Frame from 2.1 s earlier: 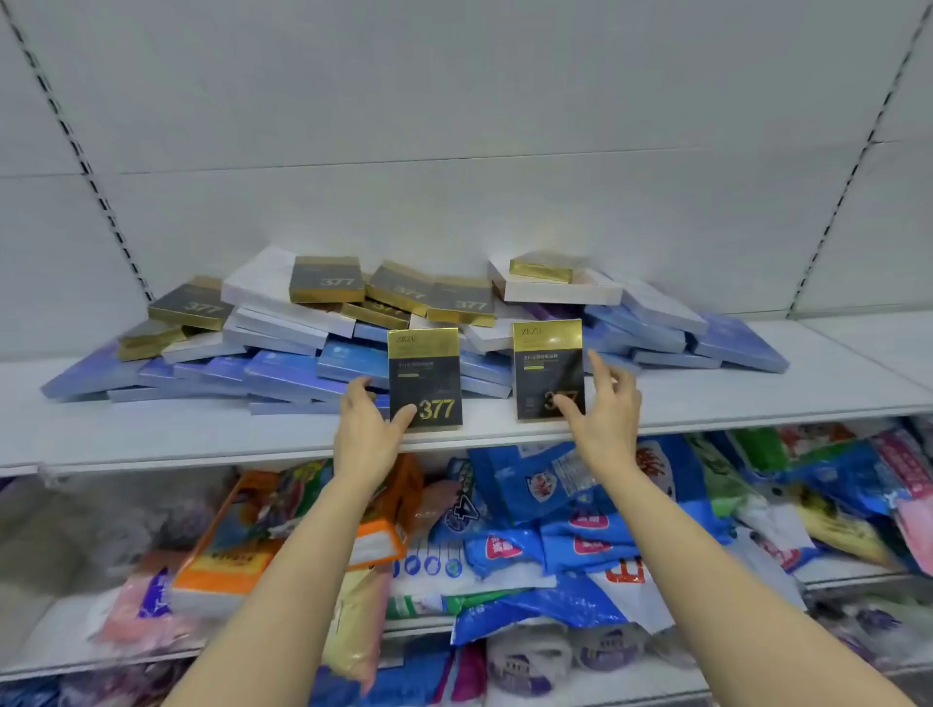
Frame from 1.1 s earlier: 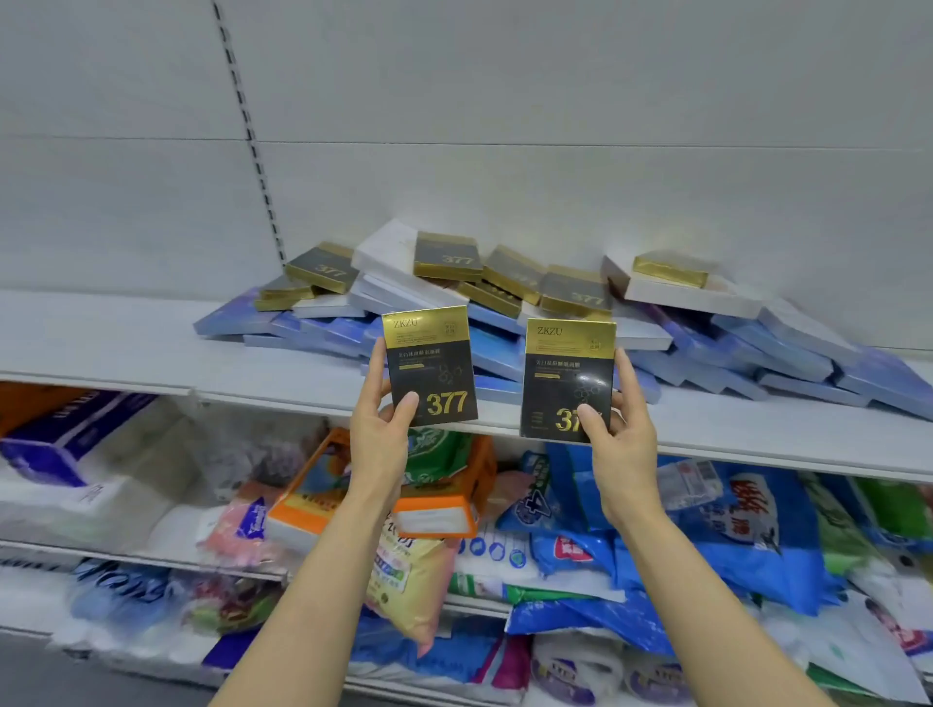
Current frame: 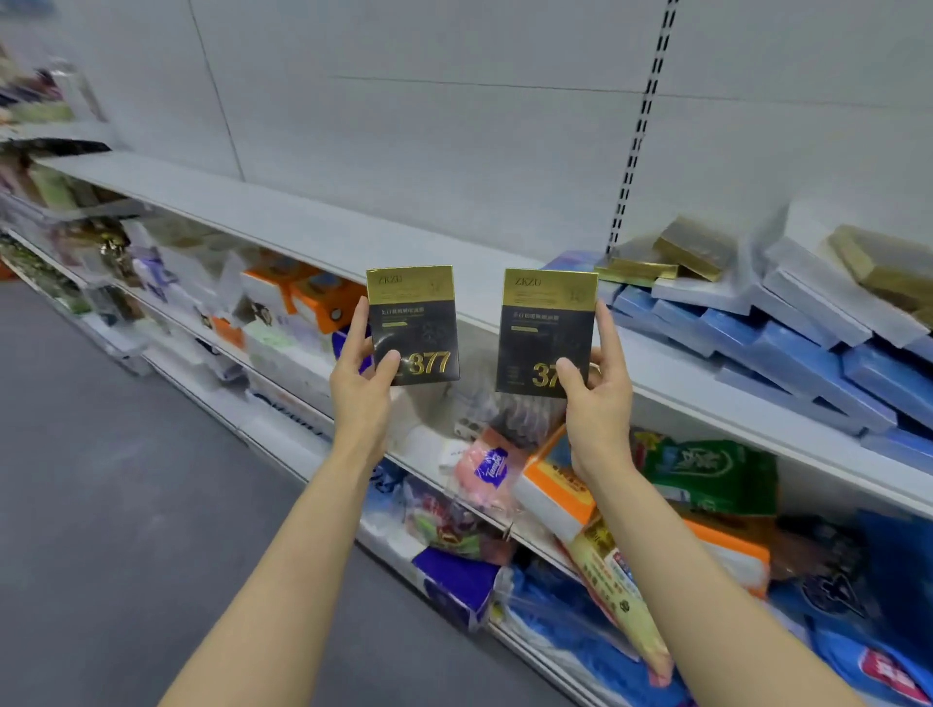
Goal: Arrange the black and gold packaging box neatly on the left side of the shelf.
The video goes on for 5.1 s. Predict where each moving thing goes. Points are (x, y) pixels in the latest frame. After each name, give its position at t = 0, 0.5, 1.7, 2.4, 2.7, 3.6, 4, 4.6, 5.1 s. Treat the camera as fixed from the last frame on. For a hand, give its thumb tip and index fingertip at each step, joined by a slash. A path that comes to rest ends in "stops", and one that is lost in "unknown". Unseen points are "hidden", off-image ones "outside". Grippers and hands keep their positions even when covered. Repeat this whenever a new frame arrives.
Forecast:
black and gold 377 box: (413, 325) (303, 272) (325, 201) (347, 186) stops
black and gold 377 box: (545, 332) (405, 281) (343, 197) (329, 187) stops
left hand: (393, 355)/(362, 300) (275, 290)/(250, 242) (300, 203)/(303, 191) (327, 187)/(338, 186) (322, 194)/(333, 181) (328, 208)/(337, 192) (370, 236)/(391, 222) (479, 283)/(505, 269) (617, 251)/(633, 248)
right hand: (564, 359)/(598, 302) (415, 304)/(445, 260) (346, 208)/(359, 189) (331, 201)/(342, 181) (338, 201)/(348, 186) (341, 224)/(362, 217) (380, 262)/(403, 257) (493, 333)/(525, 325) (658, 356)/(701, 350)

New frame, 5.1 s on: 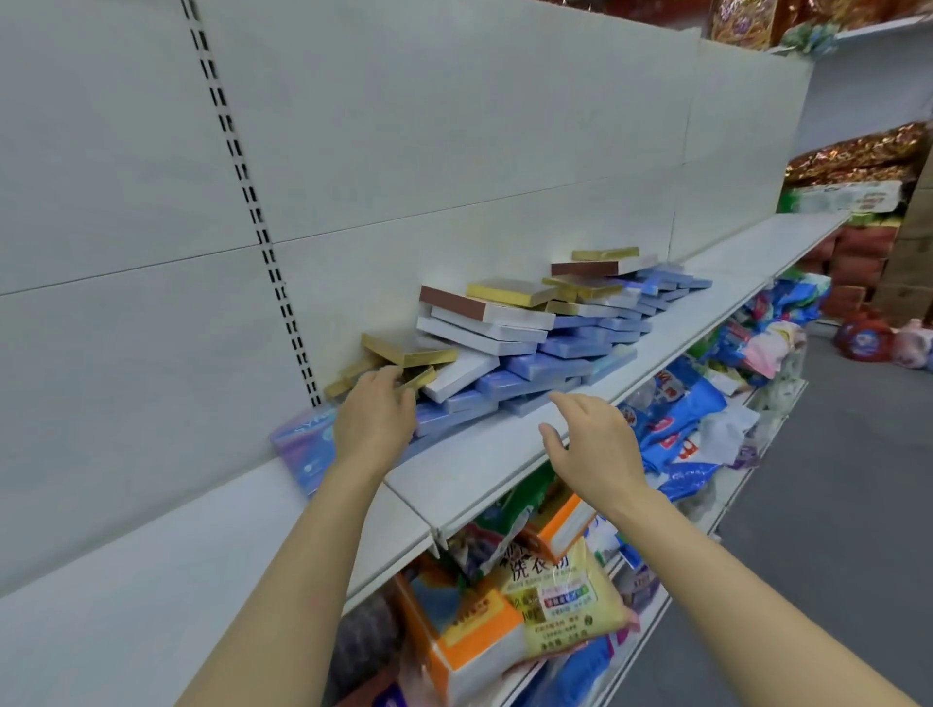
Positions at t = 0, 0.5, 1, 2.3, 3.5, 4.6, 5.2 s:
black and gold 377 box: (410, 347) (414, 346) (384, 332) (337, 591) outside outside outside
black and gold 377 box: (512, 292) (512, 292) (506, 293) (490, 468) outside outside outside
left hand: (406, 386)/(404, 374) (408, 338)/(399, 348) (385, 343)/(363, 337) (332, 653)/(261, 617) outside outside outside
right hand: (545, 426)/(556, 398) (585, 371)/(585, 349) (514, 278)/(530, 290) (534, 493)/(519, 441) outside/(8, 613) outside outside

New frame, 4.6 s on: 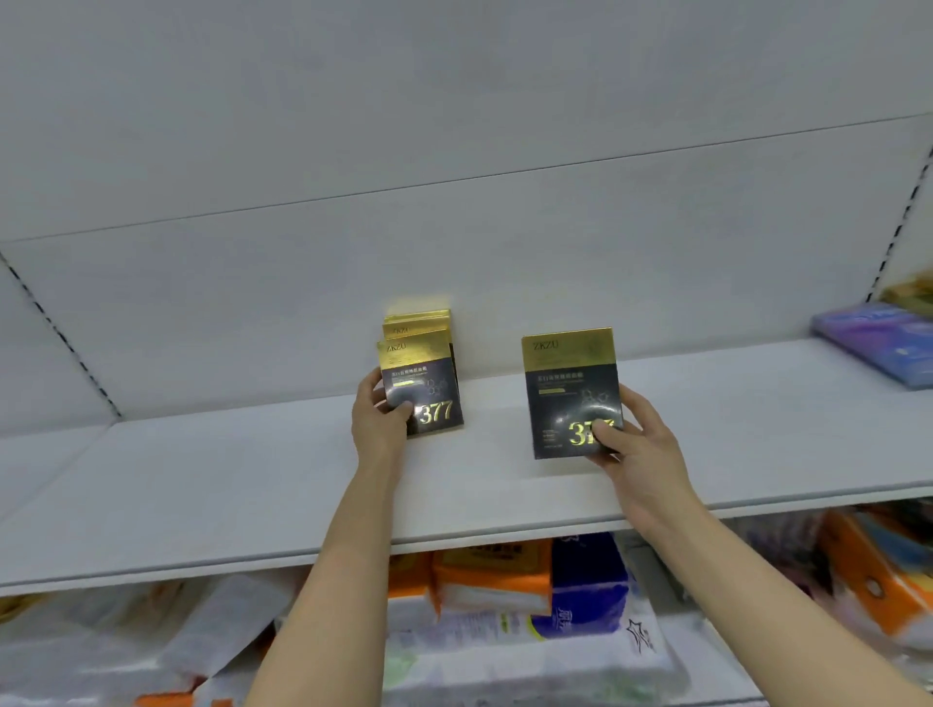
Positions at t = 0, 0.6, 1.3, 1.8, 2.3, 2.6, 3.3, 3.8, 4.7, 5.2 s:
black and gold 377 box: (421, 383) (423, 374) (413, 334) hidden hidden hidden hidden hidden hidden hidden
black and gold 377 box: (573, 392) (510, 383) (420, 386) (421, 376) stops
black and gold 377 box: outside outside outside outside outside outside outside outside (881, 247) (887, 259)
left hand: (407, 405)/(385, 369) (406, 386)/(383, 356) (405, 418)/(382, 364) (441, 386)/(424, 348) (677, 426)/(679, 398) outside/(922, 402) outside outside (874, 255)/(844, 242) (879, 263)/(844, 248)
right hand: (592, 426)/(600, 383) (535, 404)/(542, 374) (450, 405)/(441, 382) (517, 398)/(527, 363) (804, 437)/(809, 414) outside outside outside outside outside

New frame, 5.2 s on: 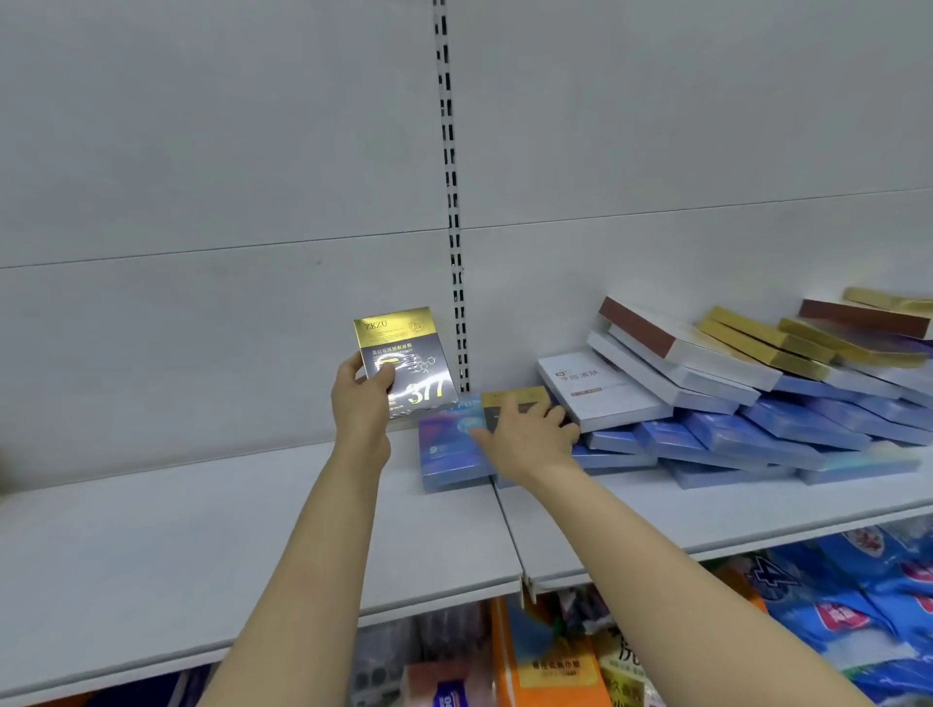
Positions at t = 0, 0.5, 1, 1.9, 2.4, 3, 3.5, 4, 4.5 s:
black and gold 377 box: (407, 361) (405, 387) (374, 450) outside outside outside outside outside hidden
black and gold 377 box: (515, 410) (519, 429) (515, 455) (237, 676) outside outside outside outside outside
left hand: (393, 367)/(376, 350) (387, 398)/(370, 368) (344, 468)/(319, 409) outside outside outside outside outside outside
right hand: (477, 428)/(516, 406) (509, 443)/(555, 416) (545, 488)/(562, 416) outside/(287, 625) outside outside outside outside outside

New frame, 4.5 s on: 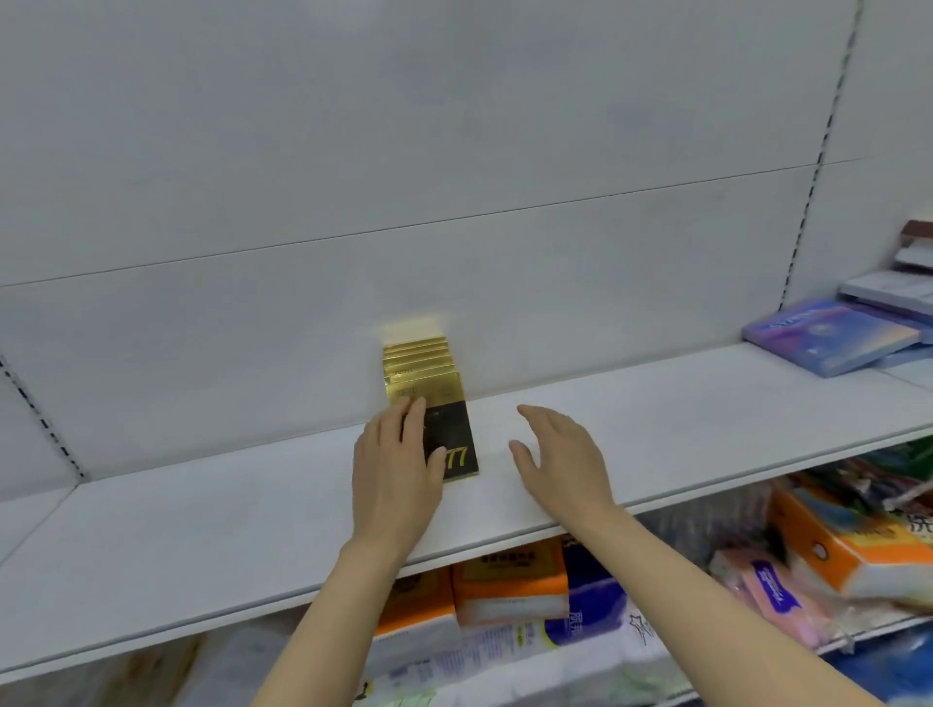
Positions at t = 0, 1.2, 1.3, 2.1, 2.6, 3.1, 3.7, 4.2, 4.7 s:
left hand: (441, 445)/(422, 399) outside outside outside outside outside outside outside outside
right hand: (513, 438)/(519, 403) outside outside outside outside outside outside outside outside

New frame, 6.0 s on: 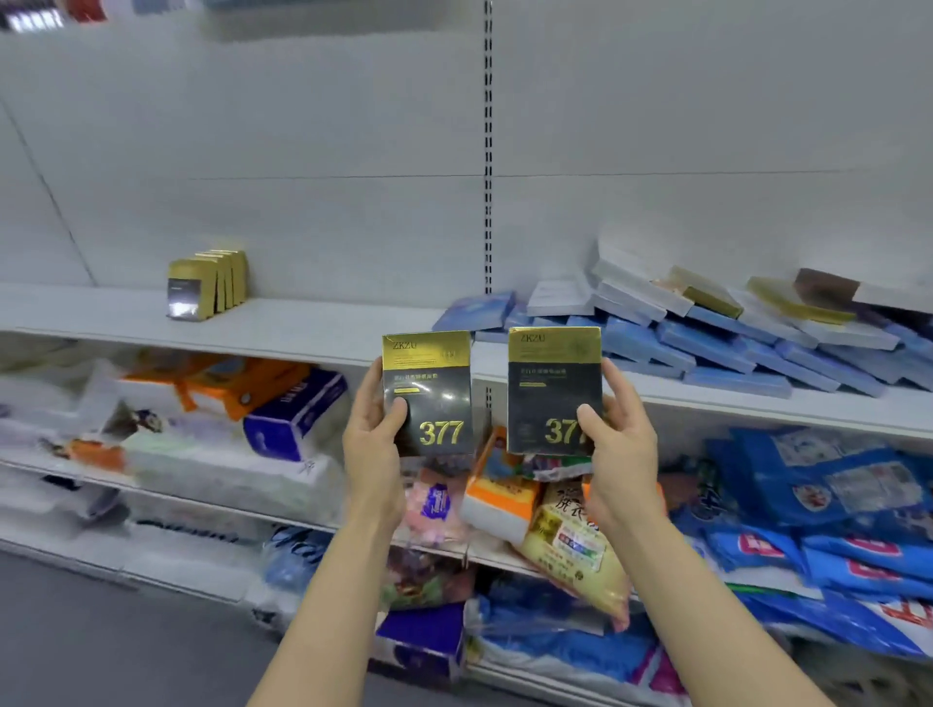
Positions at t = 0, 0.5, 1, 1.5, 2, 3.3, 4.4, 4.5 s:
black and gold 377 box: (427, 394) (234, 390) (167, 339) (163, 313) (168, 298) (141, 260) hidden hidden
black and gold 377 box: (554, 391) (338, 378) (257, 321) (206, 309) (153, 302) (134, 290) hidden hidden
left hand: (403, 402)/(384, 360) (213, 400)/(197, 361) (146, 346)/(145, 326) (151, 319)/(153, 303) (161, 302)/(165, 289) (198, 317)/(203, 294) (532, 373)/(549, 358) (573, 365)/(588, 349)
right hand: (583, 408)/(596, 356) (373, 395)/(386, 346) (288, 332)/(299, 298) (237, 321)/(249, 294) (190, 314)/(202, 292) (212, 317)/(237, 309) (580, 426)/(612, 424) (627, 424)/(653, 419)

